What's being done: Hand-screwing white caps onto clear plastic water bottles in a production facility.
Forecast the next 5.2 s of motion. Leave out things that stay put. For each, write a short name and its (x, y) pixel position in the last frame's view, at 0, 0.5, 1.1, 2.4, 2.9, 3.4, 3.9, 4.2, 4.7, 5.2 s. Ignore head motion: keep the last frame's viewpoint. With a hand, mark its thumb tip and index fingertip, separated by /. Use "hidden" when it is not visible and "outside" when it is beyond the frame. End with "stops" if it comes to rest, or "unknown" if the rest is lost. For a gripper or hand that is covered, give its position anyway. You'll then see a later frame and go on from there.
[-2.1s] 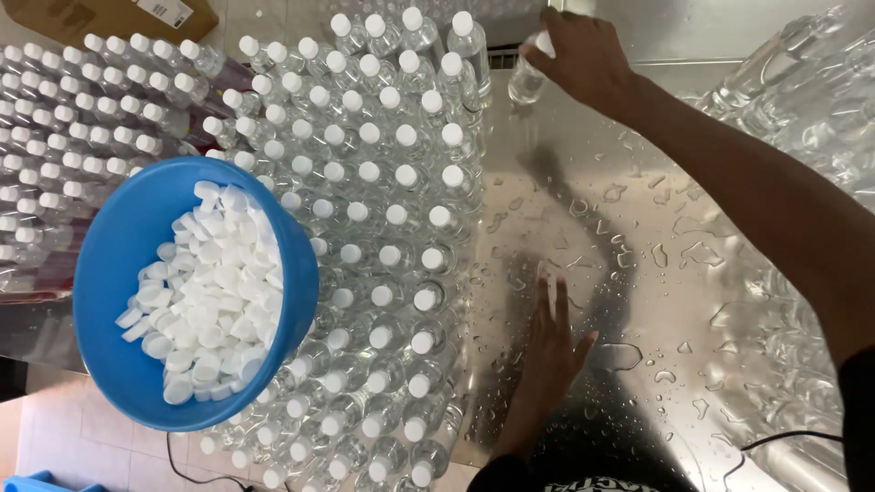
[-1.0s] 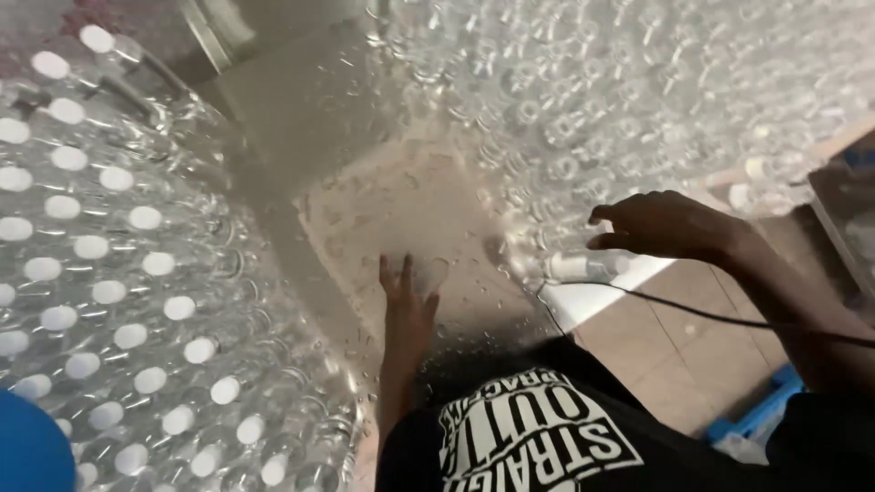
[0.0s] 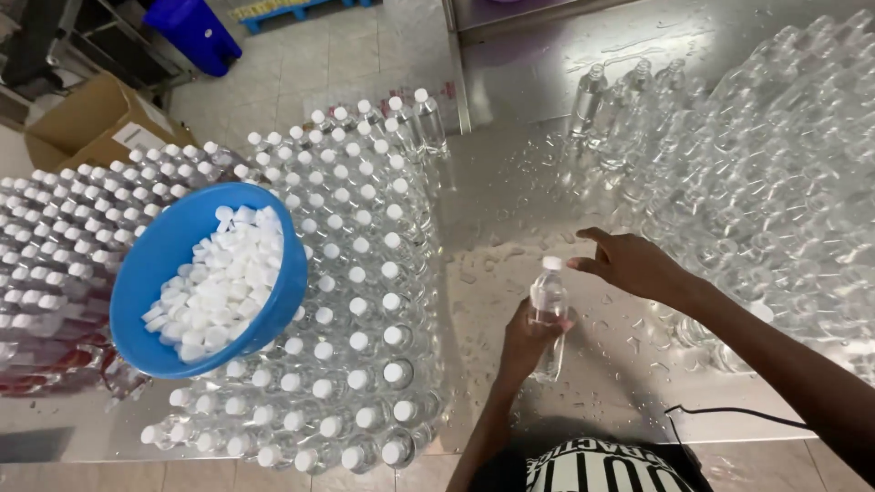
clear plastic water bottle: (548, 321) (521, 328) (538, 331) (560, 364) (491, 217) (419, 139) stops
clear plastic water bottle: (738, 344) (738, 344) (738, 344) (738, 344) (738, 344) (738, 344) (738, 344) (738, 344) (616, 319) (545, 335)
left hand: (565, 322)/(548, 297) (539, 337)/(529, 310) (551, 353)/(528, 308) (572, 372)/(576, 344) (532, 265)/(476, 233) (523, 275)/(493, 248) (519, 294)/(496, 264) (562, 311)/(546, 275) (620, 360)/(595, 287) (555, 370)/(542, 315)
right hand: (573, 267)/(583, 239) (527, 279)/(509, 270) (566, 294)/(576, 295) (594, 309)/(607, 319) (481, 208)/(490, 199) (406, 131)/(416, 116) (600, 205)/(605, 198) (730, 322)/(755, 307) (627, 317)/(635, 298) (583, 316)/(585, 296)

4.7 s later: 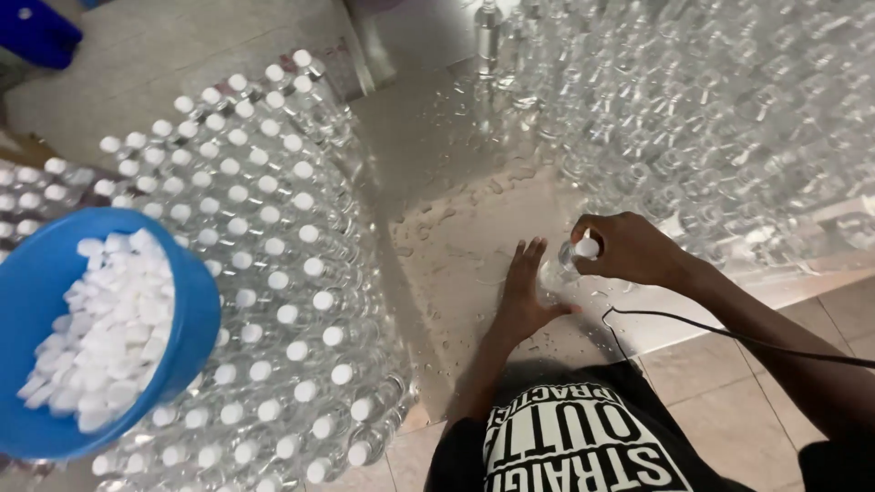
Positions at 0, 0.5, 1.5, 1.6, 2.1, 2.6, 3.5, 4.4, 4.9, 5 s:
clear plastic water bottle: (567, 267) (500, 300) (510, 313) (509, 310) (537, 291) (412, 174) (331, 150) stops
blue bowl of white caps: (96, 332) (96, 332) (96, 332) (96, 332) (96, 332) (96, 332) (96, 332) (282, 300) (472, 282) (472, 291)
left hand: (578, 306)/(540, 240) (518, 333)/(495, 281) (523, 341)/(506, 293) (527, 341)/(511, 294) (548, 321)/(535, 286) (470, 229)/(389, 202) (122, 477)/(166, 457) (302, 428)/(286, 402) (456, 368)/(449, 359) (451, 367)/(446, 359)
right hand: (576, 263)/(580, 242) (534, 274)/(532, 252) (538, 273)/(547, 269) (535, 273)/(537, 255) (572, 247)/(594, 268) (400, 156)/(410, 140) (483, 190)/(481, 183) (743, 224)/(733, 217) (714, 237)/(705, 233) (696, 246)/(691, 242)

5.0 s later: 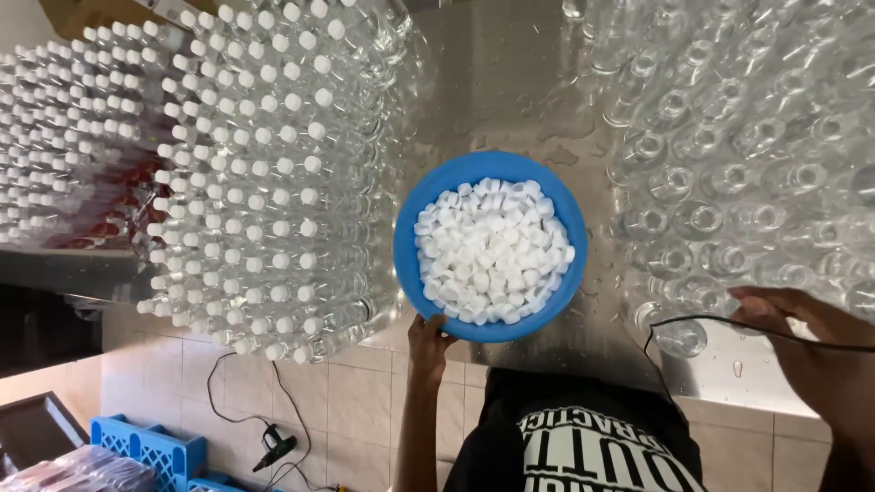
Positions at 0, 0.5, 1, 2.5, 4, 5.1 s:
blue bowl of white caps: (489, 246) (504, 233) stops
handful of white caps: hidden hidden hidden (547, 281) (581, 286) (582, 282)
white bottle cap: hidden hidden hidden (609, 273) (735, 309) (735, 309)
white bottle cap: hidden hidden hidden hidden (620, 294) (760, 260)
left hand: (441, 312)/(442, 302) (500, 254)/(482, 215) (517, 249)/(507, 222) (537, 244)/(560, 261) (548, 257)/(578, 266) (554, 255)/(580, 266)
right hand: (750, 297)/(751, 286) (712, 320)/(704, 308) outside (600, 293)/(613, 264) (593, 332)/(615, 282) (756, 265)/(758, 245)

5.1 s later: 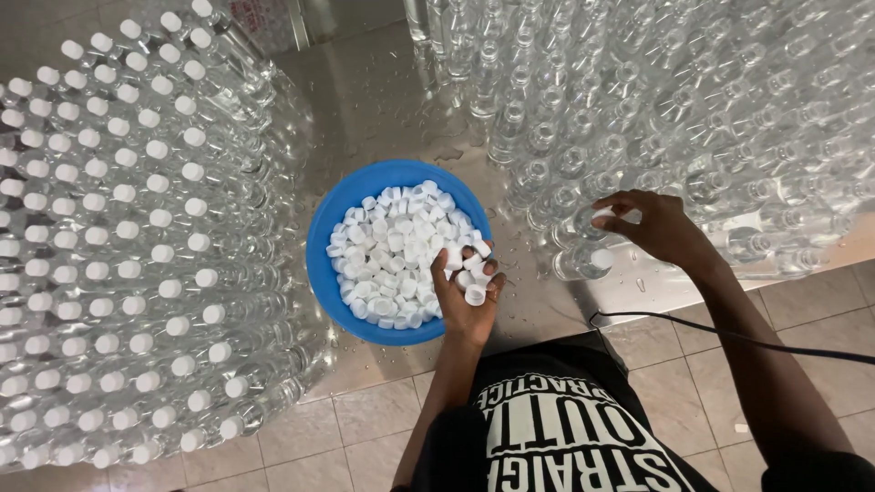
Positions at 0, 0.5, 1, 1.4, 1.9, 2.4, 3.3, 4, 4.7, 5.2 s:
handful of white caps: (470, 271) (488, 274) (505, 278) (484, 278) (483, 282) (500, 287) (486, 292) (506, 294) (496, 285) (517, 281)
white bottle cap: (603, 216) (589, 221) (563, 218) stops
white bottle cap: hidden hidden (522, 253) (554, 186) (542, 195) (533, 191) stops
white bottle cap: hidden hidden hidden hidden hidden (464, 242) (510, 179) (501, 156) stops
white bottle cap: hidden hidden hidden hidden hidden hidden hidden (567, 152) (546, 152) (540, 147)
left hand: (439, 253)/(465, 257) (462, 251)/(490, 265) (482, 248)/(509, 266) (461, 249)/(490, 263) (464, 252)/(493, 263) (493, 253)/(517, 284) (452, 258)/(499, 271) (508, 269)/(527, 250) (489, 252)/(500, 255) (515, 248)/(532, 233)
right hand: (600, 219)/(597, 204) (595, 225)/(595, 219) (527, 271)/(524, 245) (564, 196)/(553, 170) (555, 198)/(550, 188) (507, 268)/(497, 241) (530, 178)/(529, 167) (572, 161)/(573, 145) (557, 164)/(549, 153) (540, 269)/(530, 244)

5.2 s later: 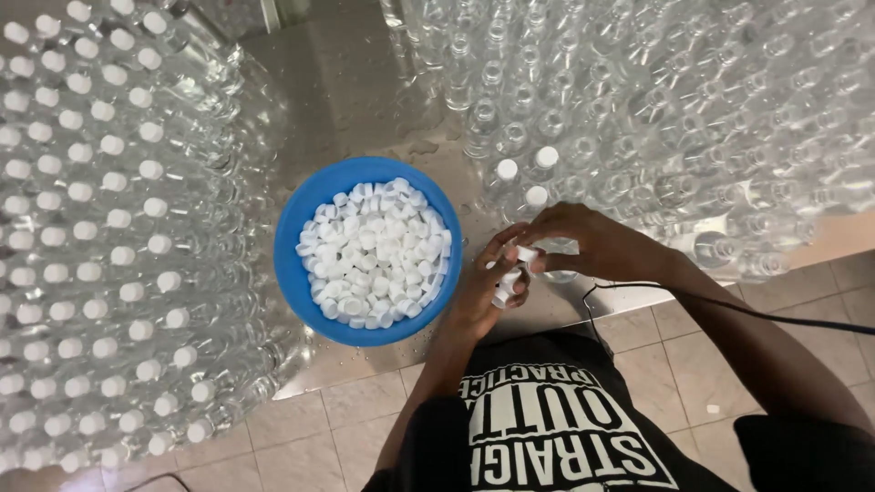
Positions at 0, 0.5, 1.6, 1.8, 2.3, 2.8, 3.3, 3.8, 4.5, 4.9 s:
handful of white caps: (510, 282) (498, 283) (511, 284) (510, 282) (487, 287) (491, 266) (486, 268) (460, 298) (469, 268) (494, 289)
white bottle cap: (526, 254) (579, 185) (588, 198) stops
white bottle cap: hidden hidden (505, 262) (504, 246) (498, 138) (501, 146) (527, 143) stops
white bottle cap: hidden hidden hidden hidden hidden hidden (473, 163) (475, 127) (499, 119) (499, 119)
white bottle cap: hidden hidden hidden hidden hidden hidden hidden hidden (474, 245) (564, 117)
left hand: (508, 249)/(525, 231) (491, 254)/(498, 251) (492, 244)/(520, 236) (494, 242)/(523, 233) (482, 272)/(489, 254) (490, 250)/(490, 239) (473, 230)/(485, 222) (442, 285)/(455, 258) (455, 249)/(474, 247) (465, 243)/(499, 247)
right hand: (534, 270)/(524, 244) (569, 201)/(571, 173) (514, 269)/(502, 241) (511, 246)/(498, 223) (504, 145)/(500, 137) (499, 159)/(498, 149) (475, 183)/(471, 176) (477, 124)/(476, 120) (481, 243)/(461, 220) (539, 141)/(538, 123)

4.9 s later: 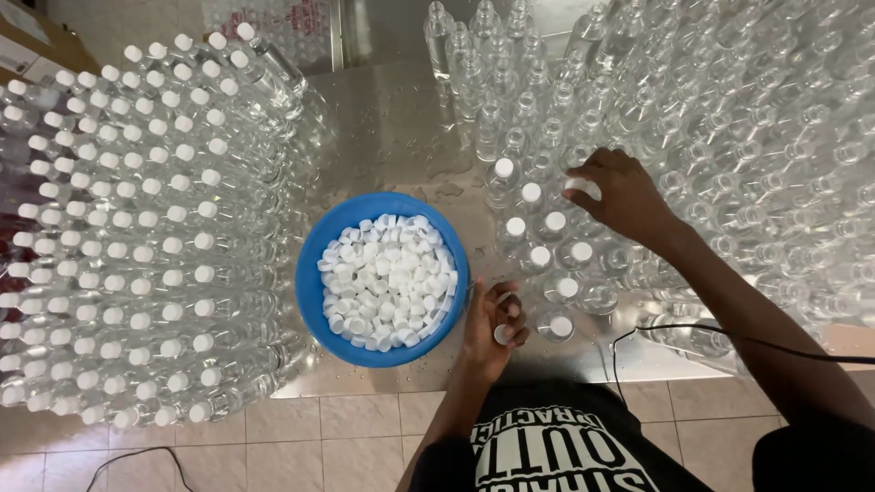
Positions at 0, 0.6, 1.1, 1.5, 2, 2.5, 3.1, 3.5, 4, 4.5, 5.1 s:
handful of white caps: (503, 332) (501, 314) hidden hidden hidden hidden hidden hidden hidden hidden hidden
handful of white caps: hidden hidden hidden hidden hidden hidden (401, 282) (439, 298) (440, 286) (451, 276) (458, 283)
white bottle cap: hidden hidden (522, 290) (553, 167) (602, 159) (614, 157) (576, 155) stops
white bottle cap: hidden hidden hidden hidden hidden hidden hidden (440, 253) (551, 126) (555, 133) (534, 135)
left hand: (481, 284)/(513, 293) (496, 315)/(487, 299) (513, 289)/(492, 266) (464, 284)/(460, 267) (396, 283)/(377, 268) (422, 266)/(400, 241) (393, 255)/(397, 250) (436, 270)/(448, 270) (428, 256)/(444, 256) (442, 241)/(460, 236) (443, 238)/(462, 232)
right hand: (563, 200)/(565, 182) (568, 187)/(568, 184) (524, 308)/(500, 274) (548, 178)/(544, 157) (601, 157)/(599, 153) (615, 153)/(616, 148) (528, 229)/(520, 211) (448, 262)/(439, 249) (541, 141)/(548, 123) (551, 133)/(554, 128) (467, 259)/(465, 238)

